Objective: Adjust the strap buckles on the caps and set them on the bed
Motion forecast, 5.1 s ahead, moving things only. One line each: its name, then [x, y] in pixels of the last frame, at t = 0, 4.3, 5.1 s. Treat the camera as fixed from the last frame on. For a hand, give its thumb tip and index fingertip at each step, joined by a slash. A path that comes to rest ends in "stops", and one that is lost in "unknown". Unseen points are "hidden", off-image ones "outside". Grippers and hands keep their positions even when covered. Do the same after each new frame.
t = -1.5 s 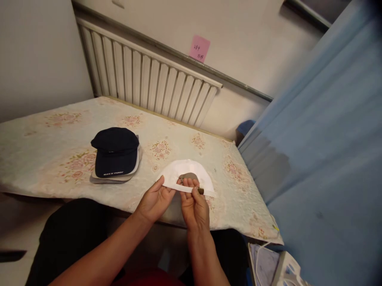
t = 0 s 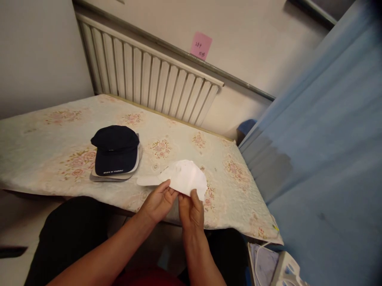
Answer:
white CK baseball cap: [181, 176] [192, 184] [176, 187]
left hand: [171, 181]/[175, 173] [164, 194]/[166, 182] [158, 187]/[168, 184]
right hand: [194, 187]/[198, 176] [195, 193]/[194, 185] [192, 204]/[190, 193]

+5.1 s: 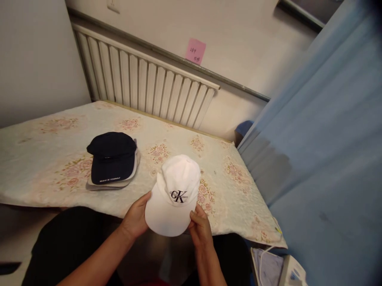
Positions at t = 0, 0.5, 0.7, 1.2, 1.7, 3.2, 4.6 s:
white CK baseball cap: [175, 193] [169, 200] [169, 201] [171, 214] [171, 220] [208, 161] [208, 163]
left hand: [155, 194]/[167, 190] [154, 186]/[169, 187] [154, 186]/[169, 188] [155, 194]/[171, 198] [156, 196]/[172, 200] [164, 189]/[163, 184] [164, 188]/[164, 183]
right hand: [191, 211]/[189, 199] [189, 214]/[185, 203] [189, 214]/[185, 202] [199, 204]/[190, 196] [198, 207]/[196, 195] [215, 172]/[216, 167] [216, 175]/[221, 173]

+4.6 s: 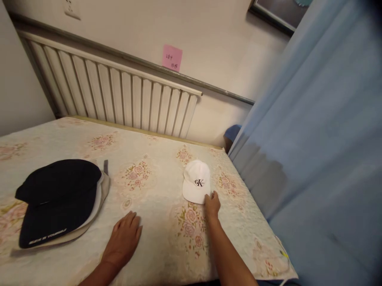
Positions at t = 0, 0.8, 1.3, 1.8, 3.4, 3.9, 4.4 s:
left hand: [140, 227]/[140, 219] [140, 227]/[140, 219] [135, 230]/[139, 222] [95, 251]/[99, 255] unknown
right hand: [207, 195]/[213, 190] [198, 202]/[208, 196] [199, 216]/[203, 208] [193, 233]/[192, 224] stops

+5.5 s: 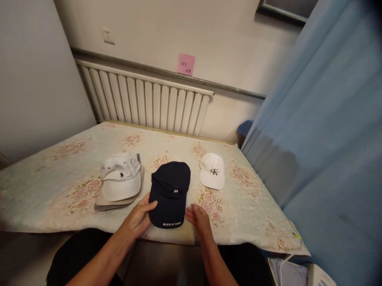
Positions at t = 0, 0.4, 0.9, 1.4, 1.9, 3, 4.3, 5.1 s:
navy baseball cap: [170, 193] [173, 217] [172, 223] [176, 235] [172, 241] [167, 246] [169, 222] [170, 212]
left hand: [160, 204]/[162, 188] [157, 209]/[165, 202] [155, 207]/[158, 202] [154, 216]/[164, 203] [153, 217]/[165, 202] [173, 210]/[175, 213] [164, 213]/[172, 199] [169, 201]/[174, 191]
right hand: [195, 206]/[191, 206] [190, 216]/[187, 207] [196, 217]/[191, 209] [196, 216]/[193, 204] [198, 218]/[198, 211] [177, 204]/[176, 204] [196, 200]/[195, 196] [184, 216]/[181, 218]

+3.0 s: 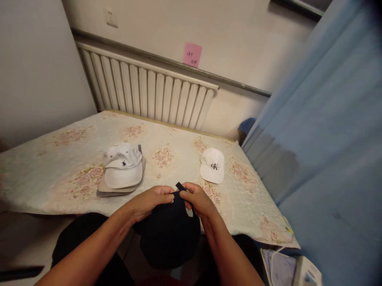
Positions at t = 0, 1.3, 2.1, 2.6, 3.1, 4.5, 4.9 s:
navy baseball cap: [170, 230] [171, 209] [173, 200] [171, 201] [170, 203] [167, 203] [167, 206]
left hand: [176, 198]/[178, 201] [167, 200]/[174, 188] [172, 190]/[177, 181] [171, 192]/[175, 180] [166, 187]/[171, 181] [159, 183]/[173, 182] [155, 184]/[168, 184]
right hand: [179, 193]/[178, 193] [198, 190]/[196, 187] [185, 205]/[182, 206] [184, 207]/[182, 209] [183, 209]/[180, 211] [187, 209]/[181, 211] [178, 213]/[171, 214]

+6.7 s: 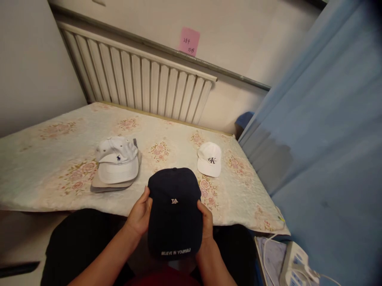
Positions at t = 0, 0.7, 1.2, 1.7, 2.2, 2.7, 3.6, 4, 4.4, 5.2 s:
navy baseball cap: [174, 211] [179, 208] [193, 189] [189, 187] [186, 187] [180, 187] [182, 181] [183, 178] [173, 169] [167, 190]
left hand: [153, 188]/[168, 186] [162, 204]/[169, 198] [154, 198]/[163, 195] [160, 203]/[161, 192] [152, 195]/[157, 188] [166, 193]/[169, 189] [172, 196]/[174, 200] [167, 197]/[169, 200] [163, 188]/[167, 185] [156, 191]/[156, 182]
right hand: [196, 200]/[186, 198] [208, 187]/[204, 182] [208, 185]/[212, 177] [208, 185]/[209, 177] [206, 187]/[209, 177] [185, 195]/[189, 184] unknown

